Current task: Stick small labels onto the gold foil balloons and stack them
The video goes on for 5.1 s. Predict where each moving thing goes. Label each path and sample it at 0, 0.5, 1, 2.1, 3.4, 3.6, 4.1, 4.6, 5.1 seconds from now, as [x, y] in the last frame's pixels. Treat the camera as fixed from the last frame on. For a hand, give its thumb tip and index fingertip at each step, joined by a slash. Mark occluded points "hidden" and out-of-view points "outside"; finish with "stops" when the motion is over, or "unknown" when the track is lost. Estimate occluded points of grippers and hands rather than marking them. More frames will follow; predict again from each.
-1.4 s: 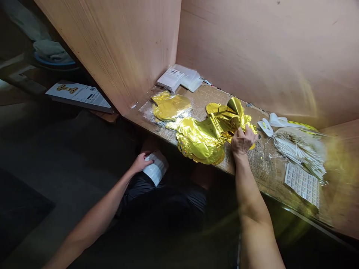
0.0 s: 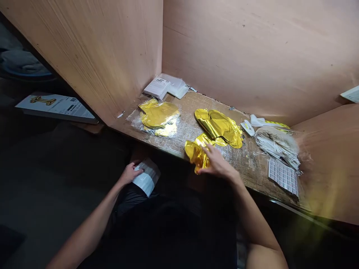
white label backing sheet: [147, 177] [148, 173] [158, 165] [197, 153] [282, 158] [264, 144] stops
stack of gold foil balloons: [220, 127] [220, 127] [222, 113] [202, 100] stops
single gold foil balloon: [199, 151] [225, 121] hidden hidden hidden hidden hidden hidden hidden
bundle of gold foil balloons: hidden hidden hidden hidden [143, 126] [155, 126] [178, 126] [185, 131] [195, 141]
clear plastic bag: hidden hidden hidden hidden [143, 126] [155, 126] [176, 126] [185, 131] [195, 141]
left hand: [195, 172]/[193, 164] [195, 172]/[193, 165] [194, 171]/[191, 168] [213, 167]/[213, 154] [217, 128]/[212, 128] [229, 125]/[224, 130] [250, 143]/[245, 146] [253, 137]/[246, 140] [269, 143]/[258, 139]
right hand: [255, 163]/[256, 145] [298, 121]/[299, 120] [263, 129]/[263, 123] [255, 163]/[251, 167] [328, 160]/[339, 162] [262, 145]/[255, 147] [250, 144]/[253, 151] [258, 148]/[256, 147] [264, 148]/[269, 143]

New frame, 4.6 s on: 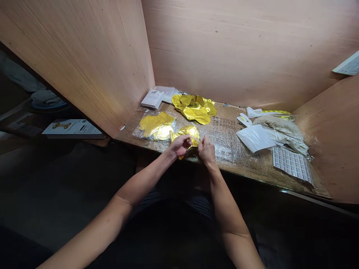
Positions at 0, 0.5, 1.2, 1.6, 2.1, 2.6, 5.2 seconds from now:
bundle of gold foil balloons: [185, 139] [192, 145] [183, 151] [195, 147] [198, 151] [200, 156] [212, 146]
clear plastic bag: [185, 139] [192, 145] [180, 152] [194, 147] [197, 154] [199, 160] hidden
left hand: [246, 135]/[241, 139] [259, 137]/[250, 136] [231, 114]/[233, 114] [215, 114]/[215, 114] [213, 121]/[212, 120] [241, 171]/[244, 172] unknown
right hand: [254, 145]/[252, 144] [256, 143]/[260, 138] [253, 148]/[251, 155] [268, 142]/[264, 145] [256, 145]/[251, 142] [253, 143]/[258, 142] [274, 139]/[275, 139]

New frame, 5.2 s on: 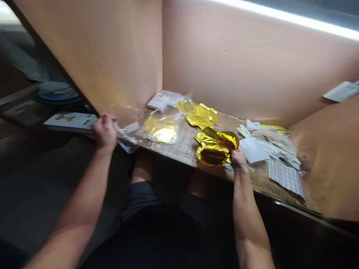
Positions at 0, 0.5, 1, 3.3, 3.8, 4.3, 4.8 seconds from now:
white label backing sheet: [254, 149] [254, 149] [254, 149] [254, 149] [236, 140] [201, 167] [183, 177]
bundle of gold foil balloons: [216, 146] [223, 145] [228, 137] [219, 132] [218, 139] stops
right hand: [277, 145]/[277, 146] [278, 151]/[280, 154] [280, 152]/[279, 153] [284, 151]/[281, 152] [282, 170]/[279, 164] [262, 183]/[267, 178] [249, 189]/[247, 183]

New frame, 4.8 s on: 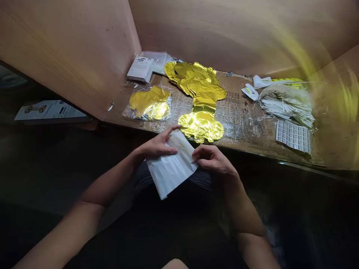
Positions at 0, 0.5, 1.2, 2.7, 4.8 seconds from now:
white label backing sheet: [171, 164] [168, 159] [167, 161] [181, 163] hidden
bundle of gold foil balloons: [203, 112] [203, 112] [203, 112] [200, 121] [195, 109]
left hand: [230, 154]/[233, 129] [225, 147]/[233, 126] [225, 148]/[232, 126] [228, 150]/[237, 134] [198, 180]/[202, 174]
right hand: [248, 166]/[245, 160] [249, 162]/[248, 160] [245, 162]/[245, 162] [254, 134]/[258, 133] [211, 175]/[214, 171]

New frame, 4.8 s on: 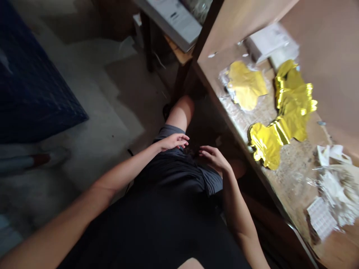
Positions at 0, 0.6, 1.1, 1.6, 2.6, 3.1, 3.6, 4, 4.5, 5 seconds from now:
full sheet of printed labels: [321, 218] [321, 218] [352, 146] [348, 152] [276, 137] [259, 117] [260, 120] [263, 126] [269, 118] [259, 122]
bagged pack of gold balloons: [246, 85] [265, 34] [306, 25] [320, 30] [349, 26] stops
left hand: [241, 144]/[242, 140] [295, 97]/[296, 93] [287, 84]/[290, 79] [288, 88]/[291, 79] [342, 162]/[337, 151] [316, 148]/[311, 142] [322, 155]/[326, 144] [334, 155]/[324, 144] [331, 152]/[322, 143] [326, 150]/[313, 146]
right hand: [257, 150]/[258, 148] [300, 101]/[298, 105] outside outside outside [333, 166]/[325, 162] [325, 164]/[322, 164] [332, 169]/[333, 160] [337, 172]/[336, 168] [327, 168]/[315, 174]

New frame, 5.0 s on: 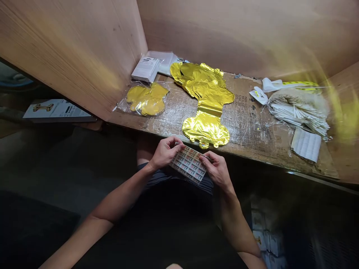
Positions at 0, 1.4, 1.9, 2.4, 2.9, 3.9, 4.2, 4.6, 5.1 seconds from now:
full sheet of printed labels: [188, 163] [194, 169] [193, 168] [194, 167] [193, 161] [190, 160] stops
single gold foil balloon: hidden hidden hidden hidden [206, 123] [229, 96] stops
single gold foil balloon: hidden hidden hidden hidden hidden [209, 128] [209, 127] [208, 128] [208, 120]
left hand: [238, 148]/[234, 149] [246, 153]/[246, 156] [246, 152]/[245, 153] [245, 153]/[247, 147] [240, 150]/[244, 146] [240, 150]/[247, 151] [238, 149]/[246, 152] [238, 150]/[242, 154] [239, 151]/[244, 155]
right hand: [252, 159]/[254, 166] [248, 160]/[251, 168] [247, 156]/[248, 162] [251, 153]/[248, 154] [267, 139]/[268, 136] [298, 89]/[298, 92] [254, 138]/[258, 141] [259, 135]/[264, 135] [270, 114]/[275, 120]

